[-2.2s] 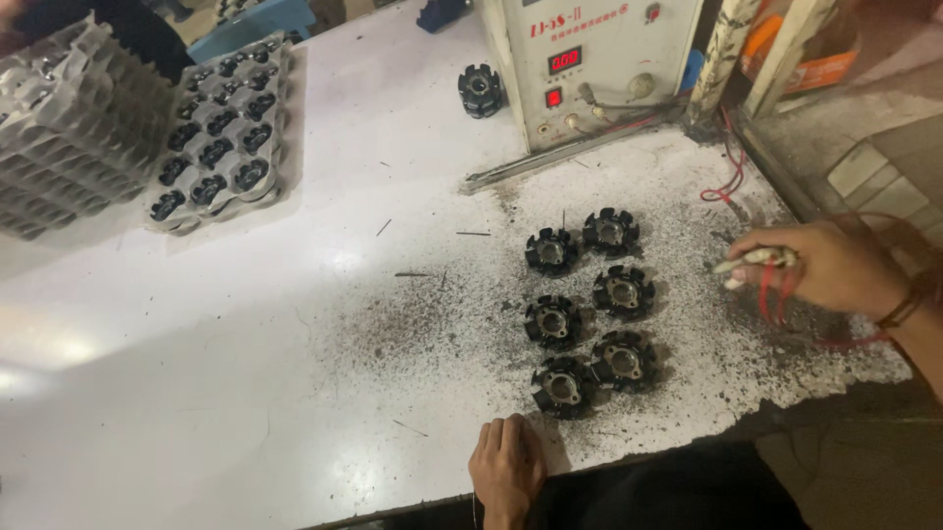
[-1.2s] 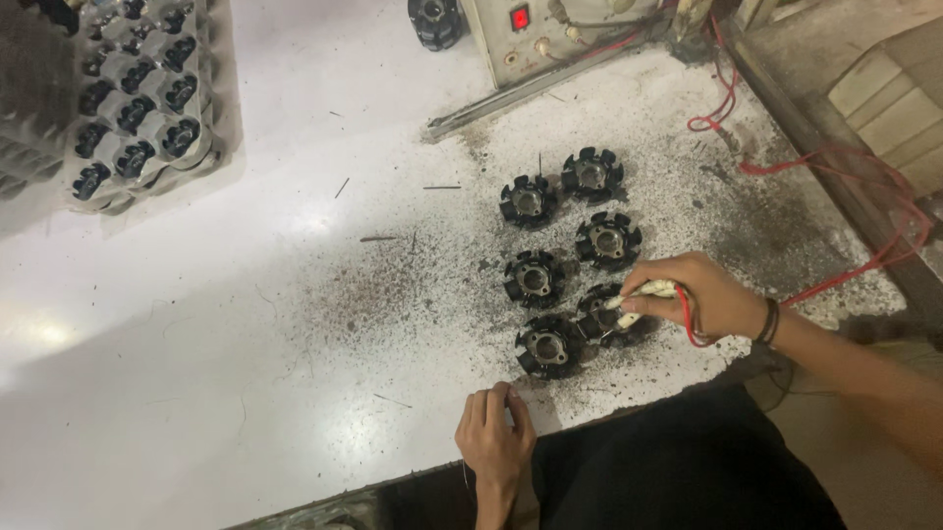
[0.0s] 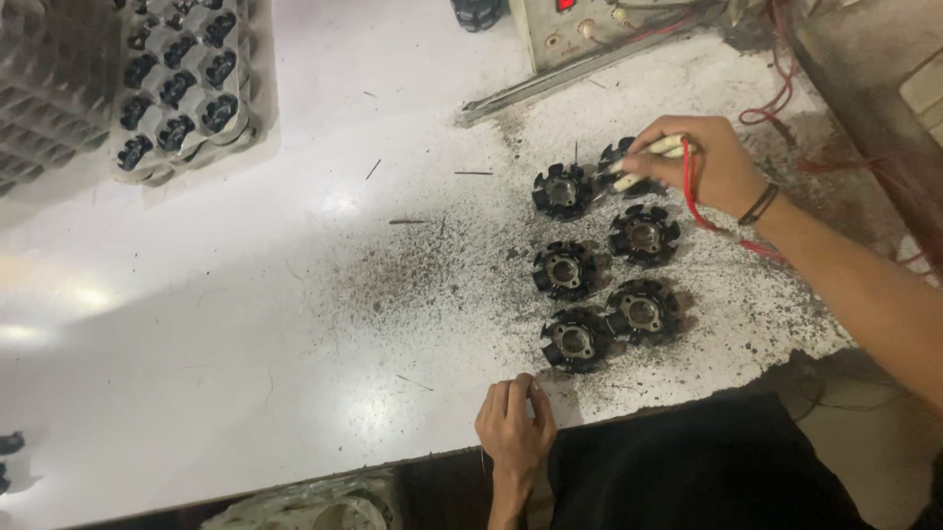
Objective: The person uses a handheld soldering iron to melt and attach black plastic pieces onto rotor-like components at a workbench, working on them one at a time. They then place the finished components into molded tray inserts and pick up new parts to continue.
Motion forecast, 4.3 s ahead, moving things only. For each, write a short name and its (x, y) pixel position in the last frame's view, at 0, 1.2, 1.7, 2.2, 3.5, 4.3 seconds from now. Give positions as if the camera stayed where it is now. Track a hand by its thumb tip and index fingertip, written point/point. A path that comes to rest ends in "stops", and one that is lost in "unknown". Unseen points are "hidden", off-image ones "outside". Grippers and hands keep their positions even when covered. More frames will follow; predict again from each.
white test probes with red leads: (651, 156) (593, 273) (605, 334) (692, 269) hidden hidden
thin solder wire: (482, 459) (484, 462) (482, 459) (479, 456) (440, 362) (439, 348)
left hand: (532, 384)/(530, 381) (522, 390)/(518, 384) (515, 404)/(514, 397) (518, 394)/(518, 387) (448, 389)/(443, 374) (432, 411)/(427, 401)
right hand: (630, 176)/(630, 162) (578, 289)/(578, 273) (596, 348)/(590, 331) (695, 276)/(673, 263) (468, 307)/(469, 304) (536, 217)/(524, 178)

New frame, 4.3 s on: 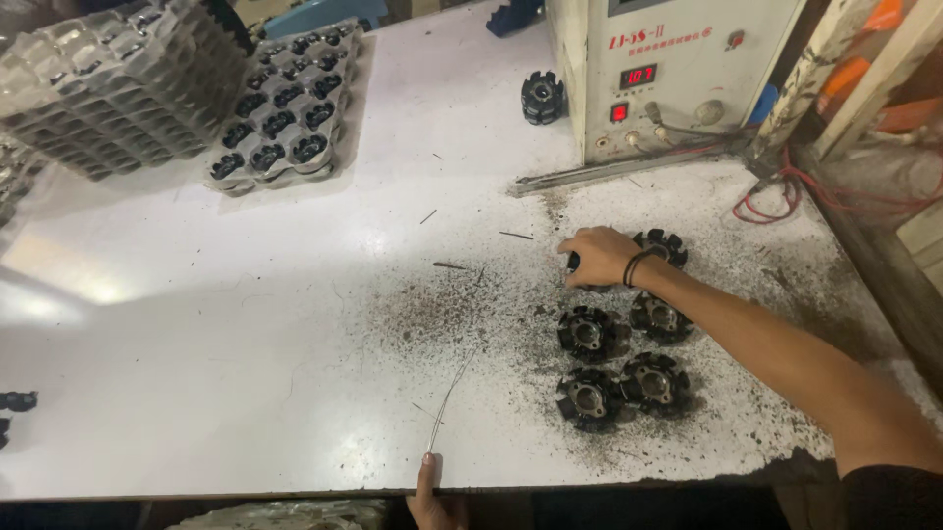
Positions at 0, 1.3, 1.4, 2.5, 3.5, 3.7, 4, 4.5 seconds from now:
black round stator: (586, 265) hidden hidden hidden (494, 275) stops
black round stator: (586, 333) (590, 301) (590, 300) (497, 334) (516, 327) stops
black round stator: (662, 317) (662, 317) (662, 317) (662, 317) (662, 317) (650, 309) (524, 313) hidden
black round stator: (588, 397) (588, 397) (588, 397) (588, 397) (451, 230) (440, 234) stops
black round stator: (654, 384) (654, 384) (654, 384) (654, 384) (654, 384) (654, 384) (666, 385) (441, 302)
clear molded plastic tray: (287, 517) outside outside (365, 369) (378, 366) stops
left hand: (432, 459)/(426, 450) outside outside (562, 389)/(557, 366) (467, 232)/(444, 220) (532, 275)/(530, 278) (675, 428)/(670, 381) (475, 336)/(461, 319)
right hand: (564, 290)/(558, 255) (599, 321)/(569, 285) (594, 320)/(571, 283) (507, 361)/(477, 314) (631, 287)/(634, 247) (642, 338)/(644, 282) (534, 350)/(520, 306) (432, 403)/(406, 379)

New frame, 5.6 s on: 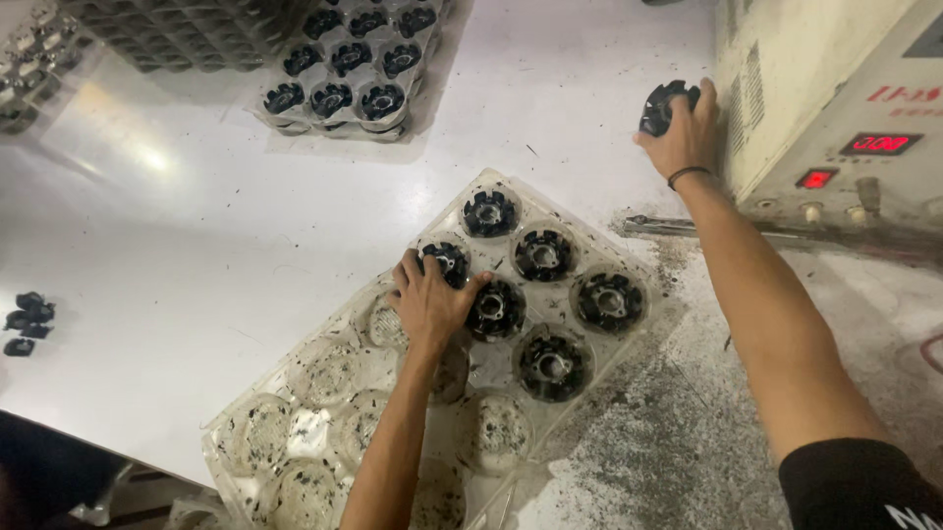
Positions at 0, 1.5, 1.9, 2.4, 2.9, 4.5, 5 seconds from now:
black round stator: (544, 255) (544, 255) (491, 223) (542, 61) outside stops
black round stator: (494, 309) (494, 309) (456, 289) (531, 104) (568, 33) stops
black round stator: (607, 300) (607, 300) (556, 261) (612, 63) outside hidden hidden
black round stator: (551, 364) (551, 364) (521, 322) (594, 107) (627, 29) stops
black round stator: (489, 213) (489, 213) (430, 208) (489, 58) (517, 4) stops
black round stator: (442, 265) (395, 280) (394, 264) (470, 101) (512, 40) stops
black round stator: (670, 103) (482, 180) (464, 160) (505, 19) outside stops
black round stator: (662, 116) (541, 209) (524, 180) (564, 18) outside hidden hidden
black round stator: (654, 128) (607, 238) (590, 197) (622, 20) outside hidden hidden
clear molded plastic tray: (439, 368) (439, 368) (448, 308) (537, 113) (629, 146) stops
left hand: (490, 276)/(431, 265) (363, 376)/(315, 342) (352, 444)/(331, 437) (500, 196)/(455, 215) (584, 186)/(550, 157) (453, 315)/(407, 275) (719, 324)/(694, 257)
right hand: (626, 134)/(668, 93) (585, 297)/(599, 267) (588, 232)/(586, 200) (619, 252)/(630, 212) (600, 256)/(614, 215) (720, 406)/(739, 330) (695, 291)/(689, 250)

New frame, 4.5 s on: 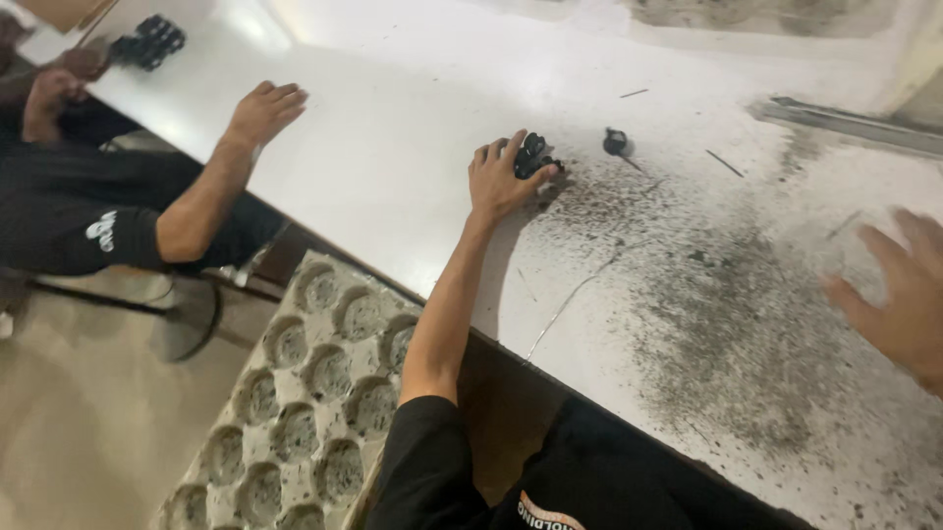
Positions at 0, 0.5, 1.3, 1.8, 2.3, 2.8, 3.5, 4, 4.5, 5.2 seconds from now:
small black plastic bobbin: hidden hidden (831, 299) (817, 305) (808, 311) (807, 312) (804, 322) (800, 306) (801, 306) (799, 315)
small black plastic bobbin: hidden hidden (891, 354) (833, 362) (806, 326) (808, 324) (799, 335) (796, 318) (797, 321) (793, 332)
small black plastic bobbin: hidden hidden (922, 322) (922, 322) (909, 318) (805, 367) (790, 348) (789, 334) (791, 335) (786, 348)
small black plastic bobbin: hidden hidden hidden outside outside outside (896, 353) (804, 383) (787, 352) (778, 362)
small black plastic bobbin: hidden hidden outside outside outside outside outside outside outside (773, 396)
left hand: (557, 168)/(523, 127) (832, 236)/(831, 161) (815, 308)/(843, 283) (825, 269)/(849, 256) (819, 308)/(843, 297) (787, 335)/(838, 313) (771, 359)/(830, 321) (777, 341)/(832, 310) (773, 365)/(841, 299) (764, 366)/(831, 307)
right hand: (801, 295)/(854, 228) (818, 189)/(828, 147) (875, 367)/(880, 349) (835, 382)/(846, 375) (884, 329)/(904, 329) (799, 381)/(810, 379) (909, 371)/(919, 340) (826, 399)/(814, 392) outside (879, 352)/(886, 341)

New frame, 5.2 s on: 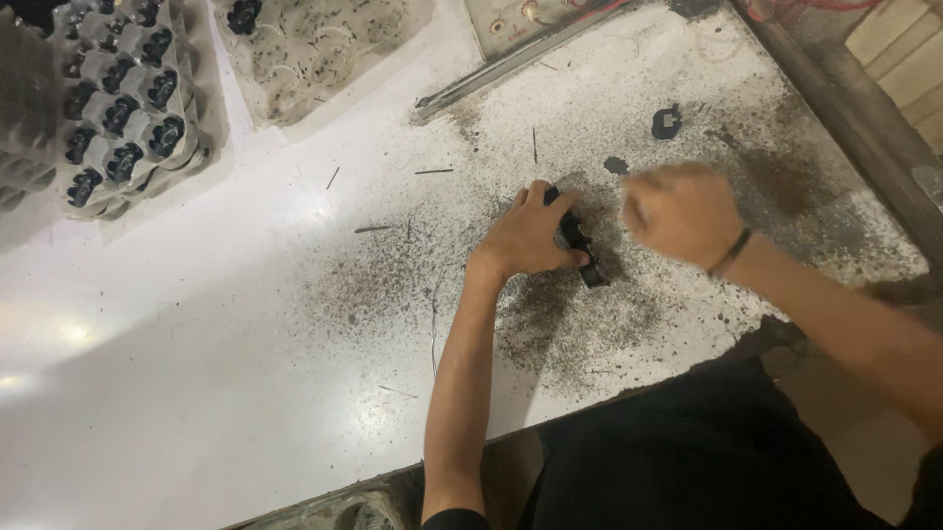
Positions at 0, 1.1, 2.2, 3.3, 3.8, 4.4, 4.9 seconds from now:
thin solder wire: (433, 321) hidden hidden hidden (543, 379) stops
small black plastic bobbin: (553, 197) (566, 216) (556, 200) stops
small black plastic bobbin: (581, 247) (588, 267) (584, 257) stops
small black plastic bobbin: (586, 261) (594, 284) stops
soldering iron with cream handle: hidden outside outside (713, 192) (671, 185) (669, 190) (663, 197)
left hand: (584, 270)/(577, 192) (582, 291)/(560, 185) (425, 287)/(424, 279) (594, 259)/(616, 255) (545, 202)/(548, 196) (543, 203)/(552, 192) (552, 194)/(556, 189)
right hand: (625, 196)/(621, 185) (779, 224)/(775, 221) outside (737, 197)/(705, 180) (674, 185)/(656, 177) (673, 186)/(656, 180) (665, 193)/(648, 185)

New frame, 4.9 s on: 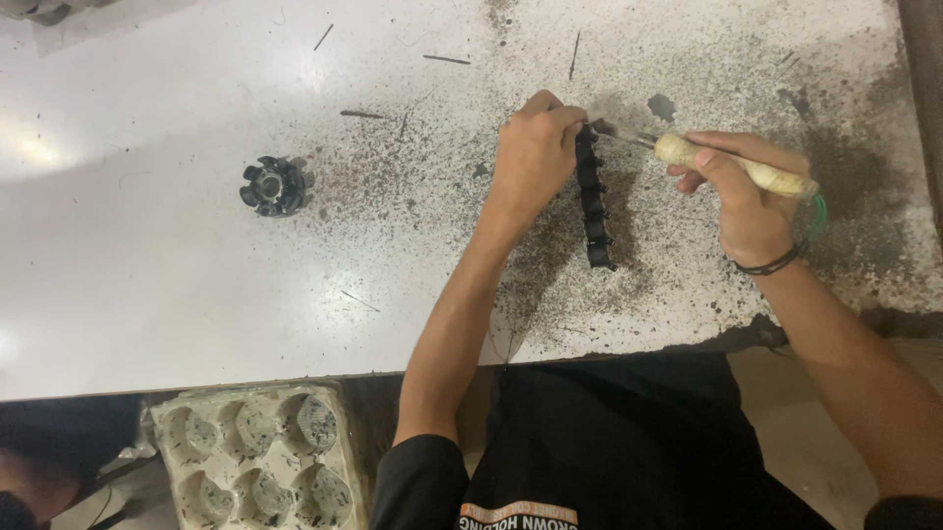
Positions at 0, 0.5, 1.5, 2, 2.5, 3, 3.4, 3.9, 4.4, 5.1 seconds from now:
soldering iron with cream handle: (704, 158) (708, 163) (702, 160) (713, 179) (711, 177) (713, 180) (714, 178) (744, 202) (718, 213) (729, 210)
left hand: (577, 121)/(583, 116) (580, 121)/(583, 124) (582, 117)/(579, 116) (578, 152)/(583, 143) (582, 151)/(586, 146) (579, 154)/(585, 145) (582, 152)/(582, 147) (568, 153)/(569, 147) (584, 179)/(589, 170) (587, 178)/(591, 171)
right hand: (706, 153)/(690, 138) (707, 158)/(694, 139) (705, 156)/(694, 135) (714, 179)/(698, 162) (720, 175)/(703, 158) (720, 176)/(702, 162) (718, 177)/(700, 160) (752, 190)/(738, 177) (726, 209)/(709, 194) (736, 206)/(715, 198)

